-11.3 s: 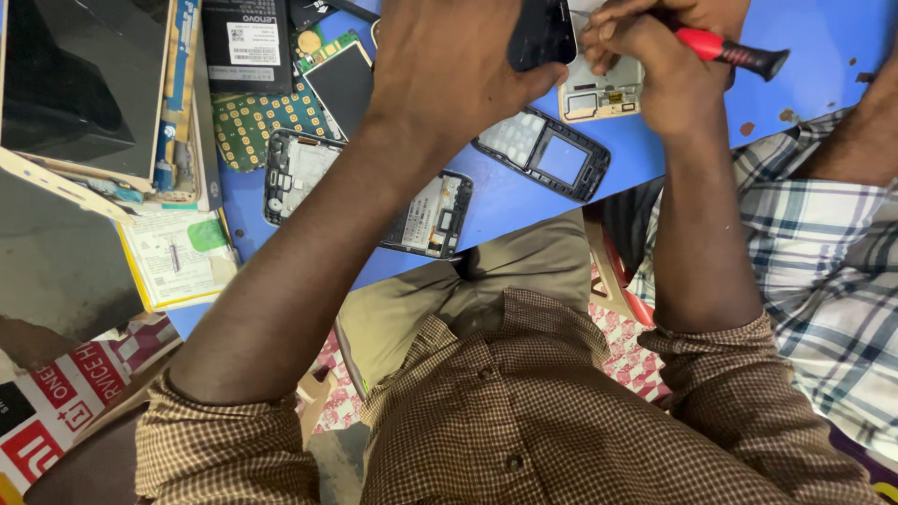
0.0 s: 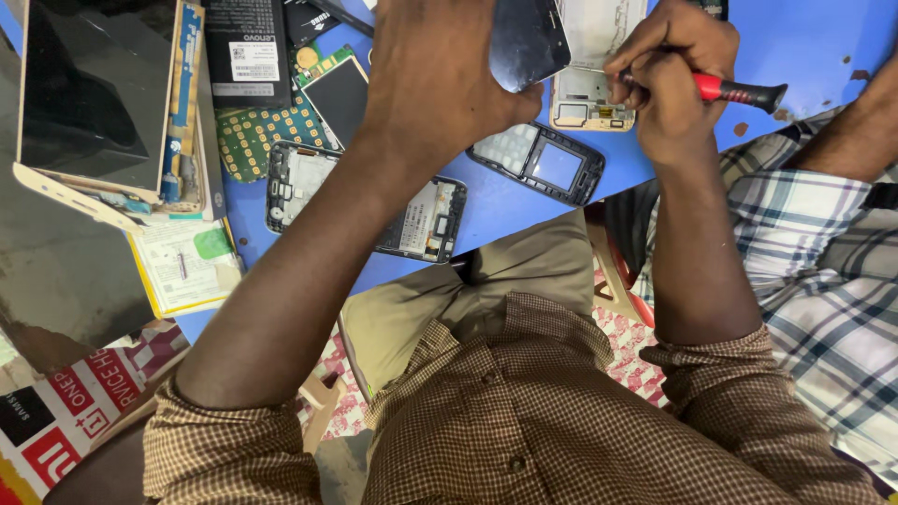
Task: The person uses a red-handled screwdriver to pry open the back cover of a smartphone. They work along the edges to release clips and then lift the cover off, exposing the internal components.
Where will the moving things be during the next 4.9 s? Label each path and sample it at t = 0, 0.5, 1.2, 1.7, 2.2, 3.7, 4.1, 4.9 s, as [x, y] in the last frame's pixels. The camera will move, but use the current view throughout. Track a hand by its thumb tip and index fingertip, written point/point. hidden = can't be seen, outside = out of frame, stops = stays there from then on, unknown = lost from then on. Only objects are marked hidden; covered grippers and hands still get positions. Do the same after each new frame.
red-handled screwdriver: [709, 87] [691, 98] [685, 98] [685, 99] [687, 97] [681, 87] [671, 46] [600, 10]
gold and silver phone housing: [596, 59] [591, 63] [585, 63] [583, 65] [585, 64] outside stops
right hand: [654, 57]/[623, 72] [637, 69]/[613, 86] [632, 67]/[606, 86] [631, 69]/[604, 85] [632, 63]/[605, 73] [636, 68]/[618, 50] [590, 68]/[646, 3] [548, 113]/outside

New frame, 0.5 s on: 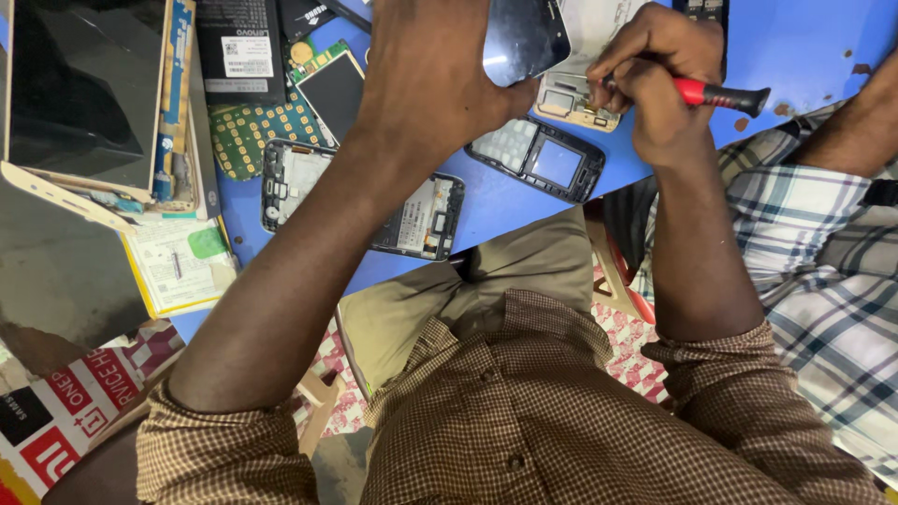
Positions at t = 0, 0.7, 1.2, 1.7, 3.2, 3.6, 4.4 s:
red-handled screwdriver: [690, 91] [684, 92] [684, 93] [687, 90] [680, 80] [669, 38] [597, 1]
black smartphone with cracked screen: [513, 35] [508, 41] [509, 41] [507, 43] hidden [505, 27] [530, 24]
gold and silver phone housing: [588, 56] [583, 56] [581, 58] [582, 57] outside stops
right hand: [636, 62]/[611, 79] [630, 60]/[604, 80] [630, 62]/[602, 78] [630, 55]/[603, 66] [634, 61]/[616, 42] [587, 61]/outside [543, 108]/outside

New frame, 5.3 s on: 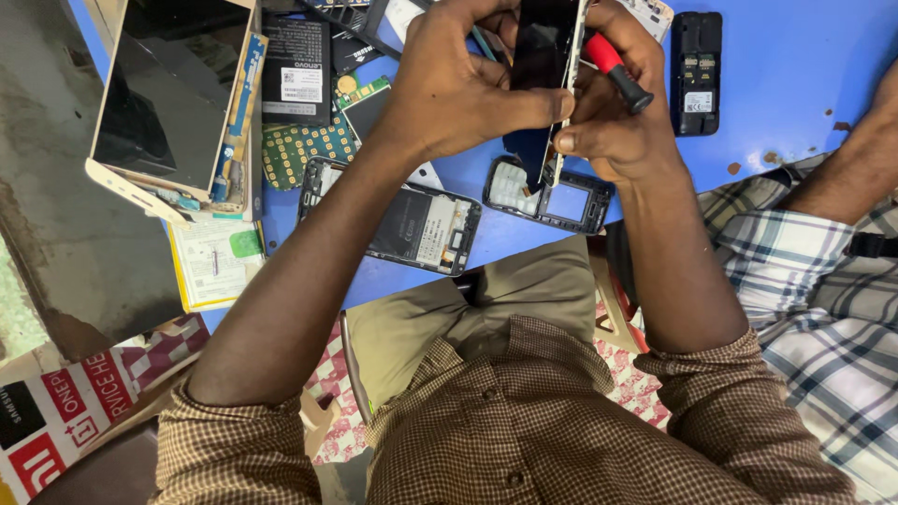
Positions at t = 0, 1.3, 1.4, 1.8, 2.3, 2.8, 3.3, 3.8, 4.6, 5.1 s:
red-handled screwdriver: [603, 53] [595, 57] [594, 57] [606, 59] [608, 65] [608, 62] [607, 60] [691, 83] [672, 158] [661, 152]
black smartphone with cracked screen: [544, 73] [537, 76] [536, 76] [540, 73] [533, 69] [533, 67] [533, 64] [528, 63] [532, 90] [535, 95]
left hand: [563, 101]/[539, 37] [553, 94]/[522, 51] [551, 93]/[516, 53] [558, 95]/[510, 39] [559, 94]/[513, 25] [555, 105]/[512, 30] [561, 94]/[518, 31] [561, 101]/[516, 7] [543, 142]/[497, 49] [540, 141]/[499, 79]
right hand: [560, 142]/[567, 24] [562, 138]/[553, 28] [562, 137]/[552, 29] [560, 133]/[570, 18] [552, 147]/[572, 1] [567, 142]/[573, 7] [571, 135]/[566, 12] [657, 83]/[667, 13] [624, 137]/[621, 128] [613, 133]/[612, 122]

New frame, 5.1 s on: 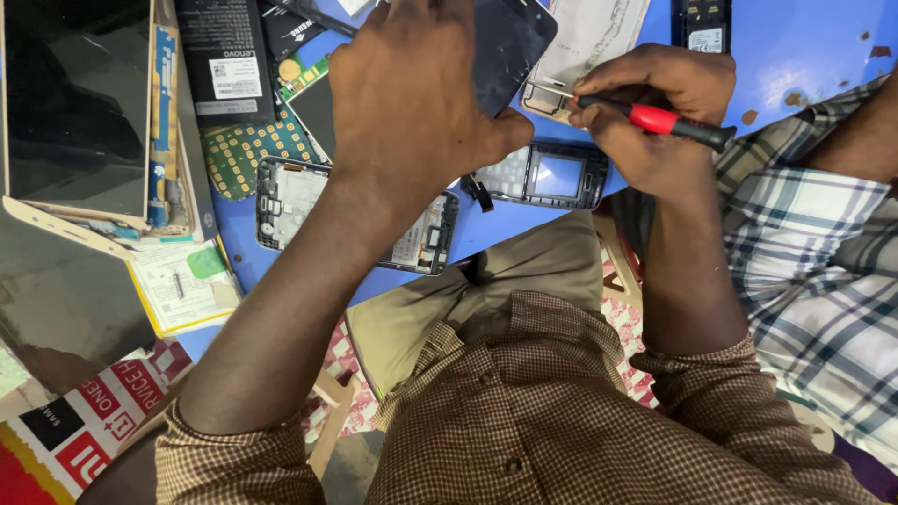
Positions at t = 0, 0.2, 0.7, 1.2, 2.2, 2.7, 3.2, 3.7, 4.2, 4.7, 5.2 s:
red-handled screwdriver: [652, 119] [650, 116] [651, 111] [640, 122] [650, 107] [653, 110] [645, 112] [653, 103] [648, 108] [642, 110] [631, 125]
gold and silver phone housing: [589, 42] [589, 42] [589, 42] [589, 42] [576, 58] [579, 61] [578, 64] [579, 61] [573, 68] stops
left hand: [510, 116]/[453, 48] [506, 113]/[456, 37] [504, 112]/[455, 60] [508, 108]/[468, 19] [512, 110]/[459, 33] [512, 113]/[456, 32] [521, 108]/[470, 23] [509, 106]/[461, 25] [510, 100]/[456, 31] [517, 97]/[453, 31] [509, 96]/[451, 11]
right hand: [597, 99]/[593, 86] [597, 94]/[590, 84] [596, 88]/[591, 83] [574, 98]/[581, 93] [584, 93]/[590, 90] [593, 91]/[593, 81] [585, 96]/[583, 89] [591, 85]/[589, 79] [591, 85]/[590, 82] [584, 83]/[588, 78] [580, 80]/[576, 78]

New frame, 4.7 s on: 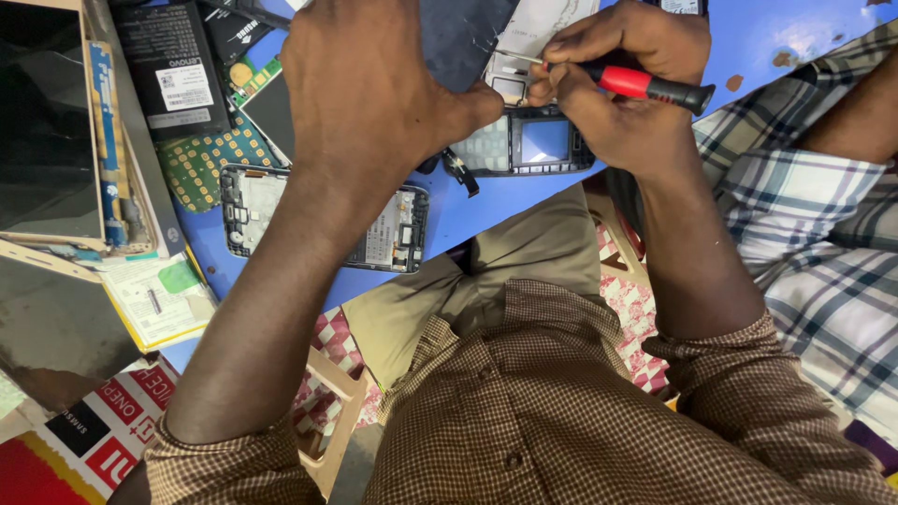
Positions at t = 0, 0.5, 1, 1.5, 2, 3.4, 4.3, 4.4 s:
red-handled screwdriver: [626, 81] [614, 98] [640, 81] [640, 69] [633, 71] [607, 106] [620, 79] [629, 73]
left hand: [491, 77]/[415, 12] [484, 77]/outside [486, 87]/[415, 5] [487, 83]/[422, 12] [484, 83]/[429, 10] [497, 76]/[446, 35] stops
right hand: [563, 57]/[565, 51] [556, 54]/[552, 53] [580, 37]/[574, 37] [571, 34]/[572, 36] [560, 40]/[565, 38] [546, 67]/[556, 65] [558, 32]/[557, 38] [565, 28]/[571, 34]

